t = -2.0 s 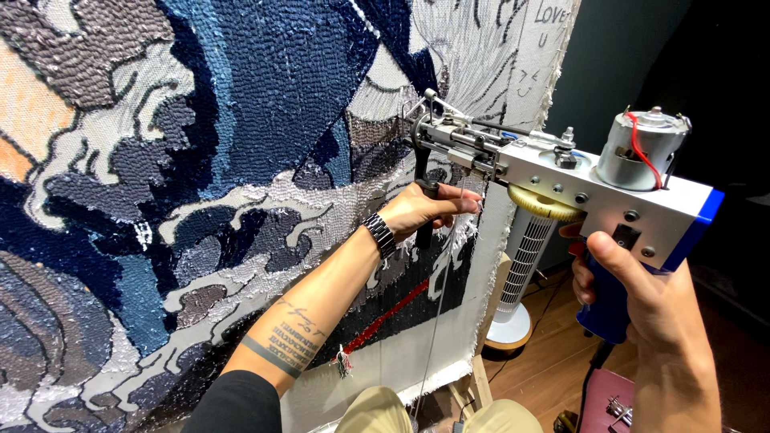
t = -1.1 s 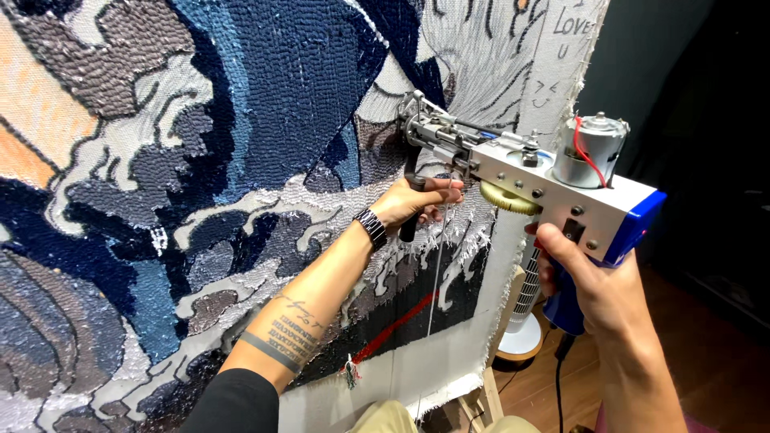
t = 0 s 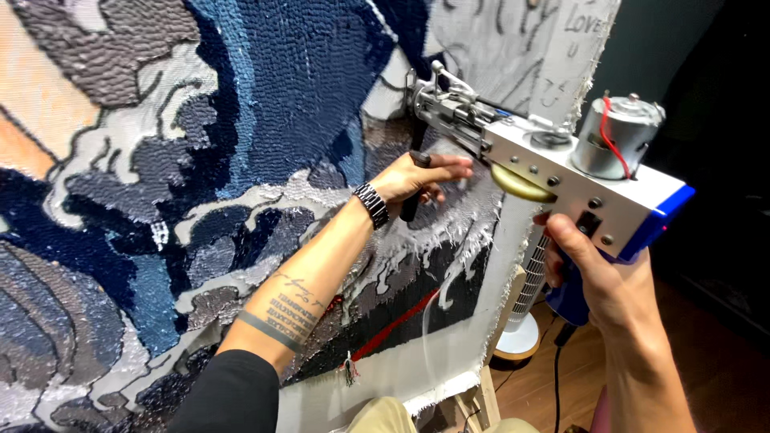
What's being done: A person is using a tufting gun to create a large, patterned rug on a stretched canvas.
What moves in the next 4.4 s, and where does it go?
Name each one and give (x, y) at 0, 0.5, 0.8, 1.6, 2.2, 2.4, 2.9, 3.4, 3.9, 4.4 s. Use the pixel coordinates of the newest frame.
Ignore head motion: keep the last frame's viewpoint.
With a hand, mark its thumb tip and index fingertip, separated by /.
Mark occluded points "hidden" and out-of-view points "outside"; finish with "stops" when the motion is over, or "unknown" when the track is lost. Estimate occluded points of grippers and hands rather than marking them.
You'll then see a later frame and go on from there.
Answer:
silver and blue tufting gun: (553, 177) (605, 206) (633, 209) (603, 200) (582, 190) (558, 186) (543, 194) (554, 178) (575, 187) (633, 200)
left hand: (456, 173)/(469, 162) (490, 199)/(498, 197) (504, 213)/(505, 211) (477, 217)/(480, 214) (477, 208)/(483, 202) (468, 199)/(477, 187) (463, 192)/(472, 178) (465, 173)/(474, 161) (469, 179)/(476, 181) (503, 213)/(500, 208)
right hand: (555, 217)/(544, 222) (632, 269)/(632, 249) (671, 276)/(663, 246) (622, 247)/(625, 234) (596, 238)/(609, 241) (568, 233)/(575, 231) (546, 239)/(553, 257) (556, 222)/(566, 246) (581, 230)/(580, 240) (670, 267)/(659, 242)

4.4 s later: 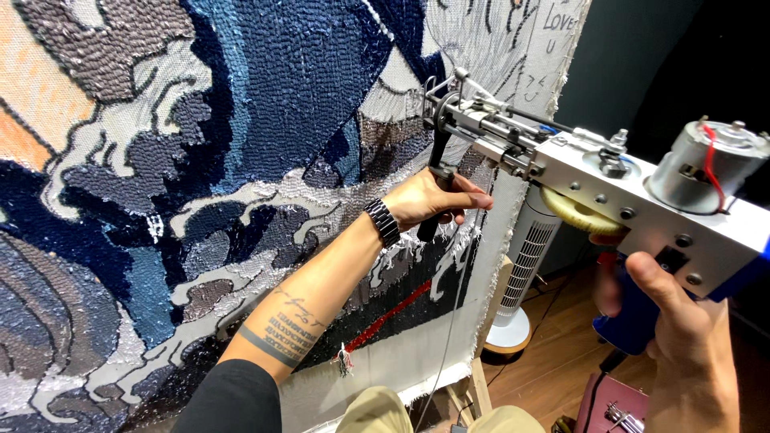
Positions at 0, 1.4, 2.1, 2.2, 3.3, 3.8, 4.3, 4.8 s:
silver and blue tufting gun: (603, 194) (548, 183) (529, 192) (532, 188) (562, 179) (599, 199) (586, 200) (574, 190)
left hand: (484, 206)/(482, 202) (454, 197)/(463, 190) (446, 186)/(458, 173) (450, 184)/(461, 170) (457, 171)/(462, 173) (484, 201)/(483, 198) (471, 209)/(476, 207) (471, 206)/(476, 202)
right hand: (634, 255)/(627, 233) (552, 225)/(563, 232) (524, 231)/(530, 251) (528, 227)/(528, 241) (568, 219)/(562, 213) (631, 263)/(615, 236) (600, 246)/(596, 240) (586, 236)/(591, 235)

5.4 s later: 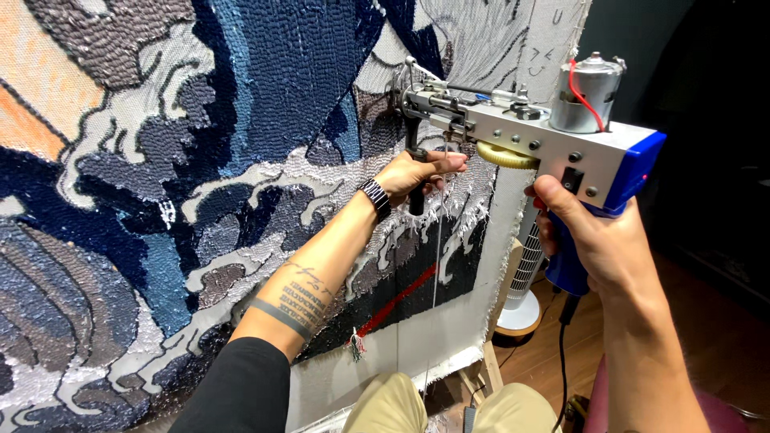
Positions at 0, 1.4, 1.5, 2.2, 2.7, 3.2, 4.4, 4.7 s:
silver and blue tufting gun: (533, 141) (543, 126) (545, 126) (613, 137) (651, 152) (672, 141) (588, 154) (577, 148)
left hand: (456, 163)/(464, 158) (448, 140)/(462, 137) (450, 138)/(463, 141) (488, 168)/(493, 168) (511, 166)/(511, 164) (523, 143)/(529, 140) (479, 182)/(484, 177) (475, 178)/(481, 172)
right hand: (540, 179)/(545, 189) (545, 160)/(534, 167) (549, 158)/(542, 163) (651, 189)/(629, 168) (704, 219)/(634, 202) (726, 229)/(645, 204) (606, 193)/(603, 169) (594, 186)/(599, 177)

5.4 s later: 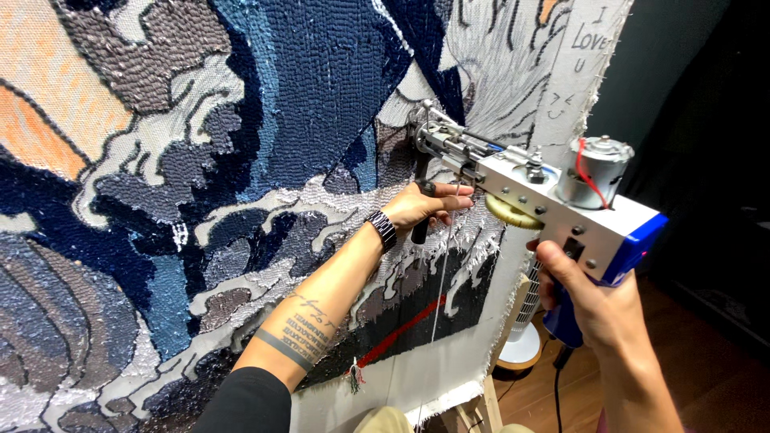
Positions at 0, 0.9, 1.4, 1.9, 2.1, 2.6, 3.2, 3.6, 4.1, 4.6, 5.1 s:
silver and blue tufting gun: (541, 204) (558, 176) (592, 195) (620, 205) (615, 206) (661, 213) (620, 213) (607, 208) (576, 194) (550, 194) (552, 195)
left hand: (467, 204)/(474, 191) (462, 178)/(473, 169) (471, 195)/(489, 188) (487, 208)/(514, 199) (490, 209)/(518, 201) (519, 226)/(526, 225) (494, 241)/(505, 238) (490, 238)/(503, 237) (480, 212)/(492, 215) (472, 191)/(480, 201) (466, 183)/(479, 192)
right hand: (542, 246)/(550, 264) (558, 215)/(553, 216) (606, 242)/(588, 235) (645, 258)/(633, 237) (634, 257)/(612, 242) (723, 280)/(645, 259) (648, 264)/(633, 239) (631, 255)/(616, 249) (588, 241)/(597, 243) (557, 239)/(562, 239) (556, 237)/(560, 244)

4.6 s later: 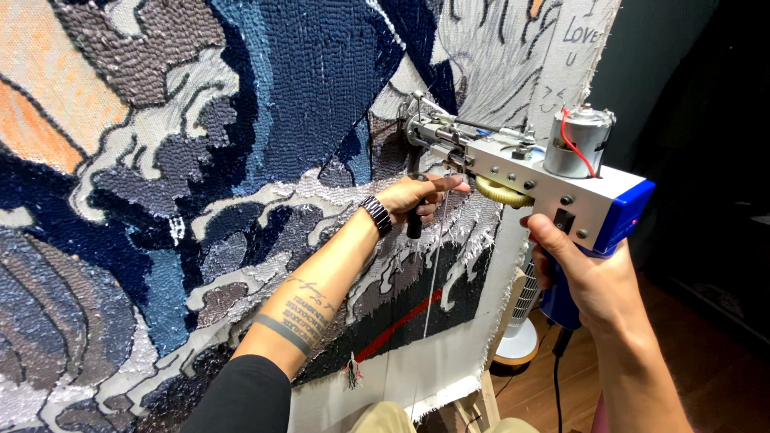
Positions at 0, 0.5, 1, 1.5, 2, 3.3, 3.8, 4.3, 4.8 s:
silver and blue tufting gun: (532, 180) (534, 182) (542, 166) (567, 175) (633, 192) (567, 183) (539, 184) (545, 170) (560, 169)
left hand: (459, 181)/(468, 191) (453, 173)/(466, 182) (457, 158)/(471, 167) (462, 179)/(473, 183) (495, 195)/(503, 195) (468, 207)/(476, 205) (464, 184)/(474, 189) (462, 164)/(475, 171) (461, 172)/(471, 173)
right hand: (536, 221)/(542, 221) (536, 219)/(540, 227) (547, 203)/(546, 210) (581, 214)/(576, 204) (669, 245)/(628, 219) (579, 222)/(571, 225) (542, 225)/(552, 231) (552, 206)/(553, 211) (567, 207)/(572, 205)

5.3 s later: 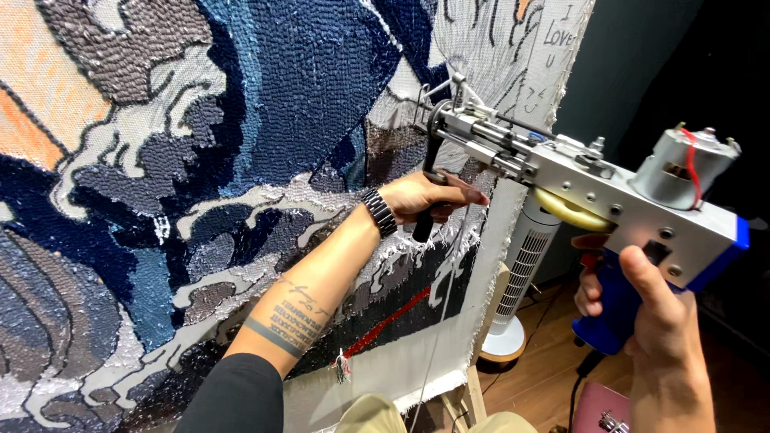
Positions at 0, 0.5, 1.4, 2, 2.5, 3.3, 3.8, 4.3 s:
silver and blue tufting gun: (598, 195) (601, 205) (580, 201) (552, 191) (544, 188) (572, 209) (566, 204) (522, 209)
left hand: (472, 198)/(483, 203) (471, 214)/(484, 211) (465, 215)/(481, 211) (456, 200)/(470, 203) (447, 194)/(455, 199) (457, 205)/(466, 212) (454, 207)/(462, 206) (434, 204)/(444, 193)
right hand: (630, 252)/(599, 230) (629, 256)/(615, 238) (598, 245)/(609, 243) (560, 236)/(568, 235) (550, 233)/(561, 235) (590, 257)/(596, 248) (580, 250)/(584, 245) (523, 257)/(535, 261)

